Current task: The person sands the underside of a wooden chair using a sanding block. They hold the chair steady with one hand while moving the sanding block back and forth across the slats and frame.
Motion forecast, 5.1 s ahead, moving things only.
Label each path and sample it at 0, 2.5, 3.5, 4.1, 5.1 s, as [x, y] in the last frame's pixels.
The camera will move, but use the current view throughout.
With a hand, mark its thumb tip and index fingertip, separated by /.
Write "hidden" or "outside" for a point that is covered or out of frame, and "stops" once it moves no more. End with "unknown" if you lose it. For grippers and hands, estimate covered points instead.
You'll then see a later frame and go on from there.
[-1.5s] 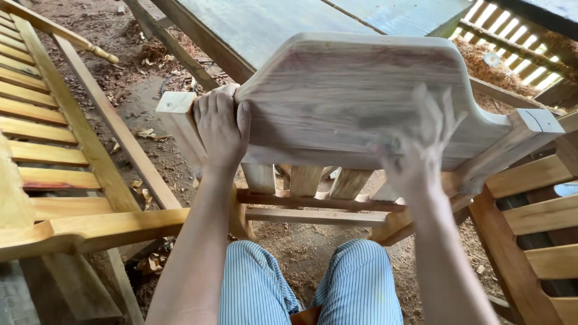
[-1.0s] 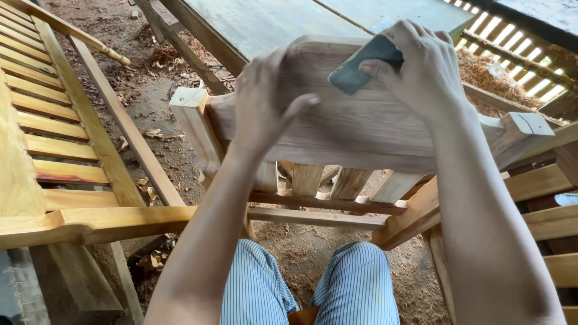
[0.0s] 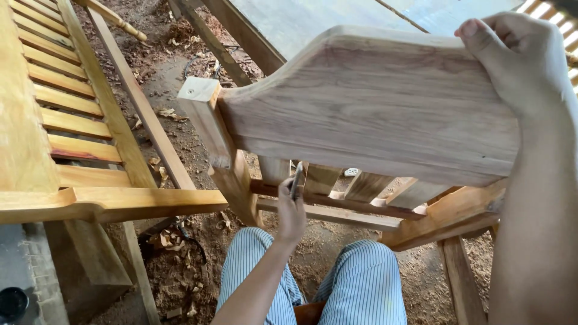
dark sanding block: [296, 181] [301, 194] [305, 185] [297, 181] [298, 183]
left hand: [302, 189]/[300, 177] [305, 200]/[300, 182] [306, 192]/[305, 191] [296, 190]/[298, 176] [300, 188]/[299, 189]
right hand: [463, 27]/[468, 36] [493, 37]/[478, 31] [496, 42]/[484, 48] [502, 34]/[491, 51] [504, 37]/[501, 46]

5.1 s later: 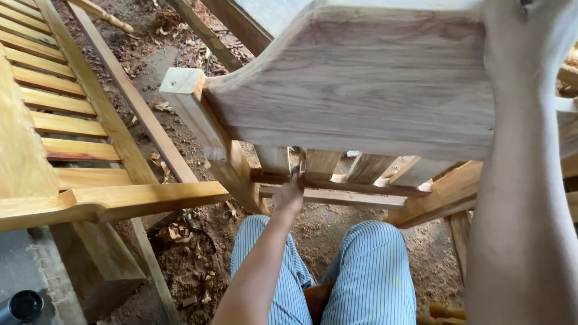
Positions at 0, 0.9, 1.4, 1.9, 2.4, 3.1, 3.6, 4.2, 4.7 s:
dark sanding block: [296, 175] [300, 188] [298, 181] [293, 169] [292, 173] [293, 167] [295, 172] [297, 186] [294, 166]
left hand: [299, 180]/[298, 181] [302, 190]/[308, 191] [298, 189]/[295, 174] [298, 183]/[292, 163] [293, 189]/[290, 169] [294, 178]/[290, 166] [303, 176]/[303, 180] [299, 191]/[296, 175] [296, 188]/[291, 167]
right hand: [511, 5]/[507, 15] [504, 7]/[488, 30] [513, 12]/[506, 21] [514, 8]/[499, 23] [500, 10]/[501, 22] [498, 11]/[496, 30] [491, 10]/[492, 20] [505, 12]/[502, 23] outside/[495, 12]

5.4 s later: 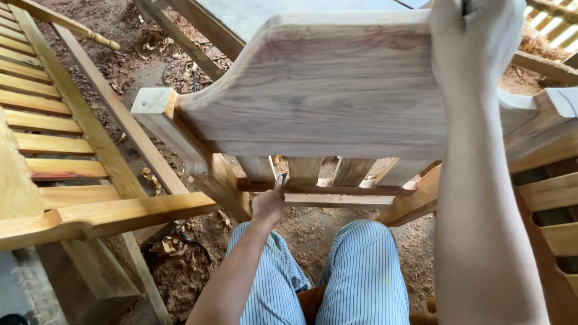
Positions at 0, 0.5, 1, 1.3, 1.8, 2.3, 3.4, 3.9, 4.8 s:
dark sanding block: [280, 182] [284, 178] [283, 182] [274, 163] [279, 163] [284, 188] [286, 187] [287, 194] [282, 188]
left hand: [280, 193]/[277, 177] [289, 194]/[280, 173] [277, 194]/[280, 174] [268, 175]/[271, 159] [272, 171]/[272, 162] [279, 197]/[281, 177] [288, 189]/[293, 191] [288, 197]/[291, 200] [282, 196]/[282, 183]
right hand: outside/[465, 6] [463, 3]/[459, 24] [464, 3]/[457, 30] outside/[452, 22] [460, 1]/[458, 19] [458, 8]/[451, 27] [461, 6]/[462, 21] [460, 4]/[456, 16] [463, 1]/[463, 12]

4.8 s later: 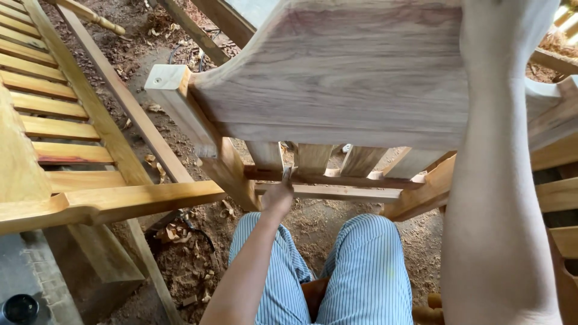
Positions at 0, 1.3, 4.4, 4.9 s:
dark sanding block: [288, 176] [294, 180] [296, 166] [299, 170]
left hand: [288, 183]/[289, 170] [300, 187]/[299, 202] [300, 172]/[301, 172] [304, 176]/[299, 162]
right hand: outside outside/[504, 9] unknown

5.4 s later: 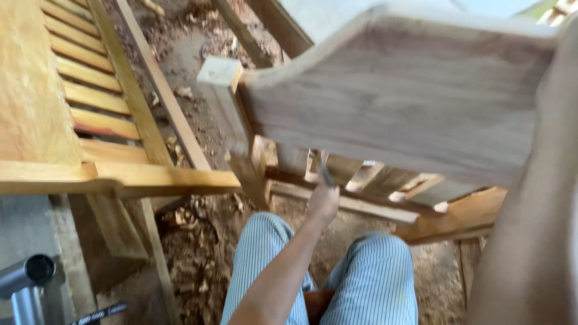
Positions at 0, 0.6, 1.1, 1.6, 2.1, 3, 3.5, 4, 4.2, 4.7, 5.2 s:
dark sanding block: [326, 176] [324, 182] [324, 177] [325, 185] [321, 177] [320, 175] [322, 170] [329, 175] [332, 177] [305, 184] [284, 239]
left hand: [335, 186]/[314, 160] [330, 197]/[312, 173] [330, 188]/[319, 163] [334, 188]/[318, 164] [335, 187]/[330, 160] [334, 186]/[332, 168] [345, 180]/[336, 160] [338, 181]/[330, 154] [338, 179]/[328, 149] [305, 175]/[280, 166] [284, 242]/[286, 234]

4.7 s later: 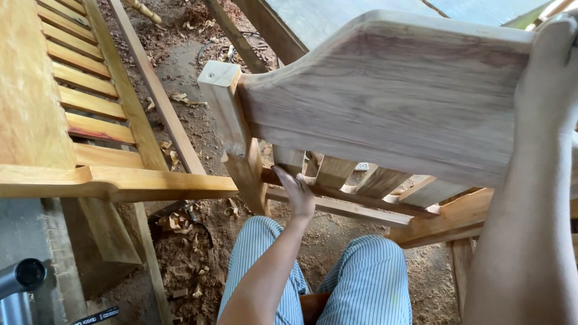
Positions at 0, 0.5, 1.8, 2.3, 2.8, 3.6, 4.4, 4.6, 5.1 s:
dark sanding block: [299, 184] [279, 238] [296, 163] [297, 173] [294, 157] [283, 168] [288, 161] [285, 166] [290, 167]
left hand: [299, 176]/[276, 167] [280, 240]/[281, 233] [289, 187]/[290, 168] [282, 195]/[295, 175] [305, 182]/[295, 159] [307, 189]/[288, 170] [309, 190]/[293, 166] [305, 195]/[292, 173] [309, 193]/[300, 172]
right hand: [563, 39]/[530, 46] [565, 24]/[550, 17] [303, 168]/[314, 172] [303, 175]/[312, 176] [302, 163]/[309, 163] [294, 172]/[301, 174] [298, 167]/[306, 173] [298, 171]/[303, 171] [304, 171]/[311, 176]

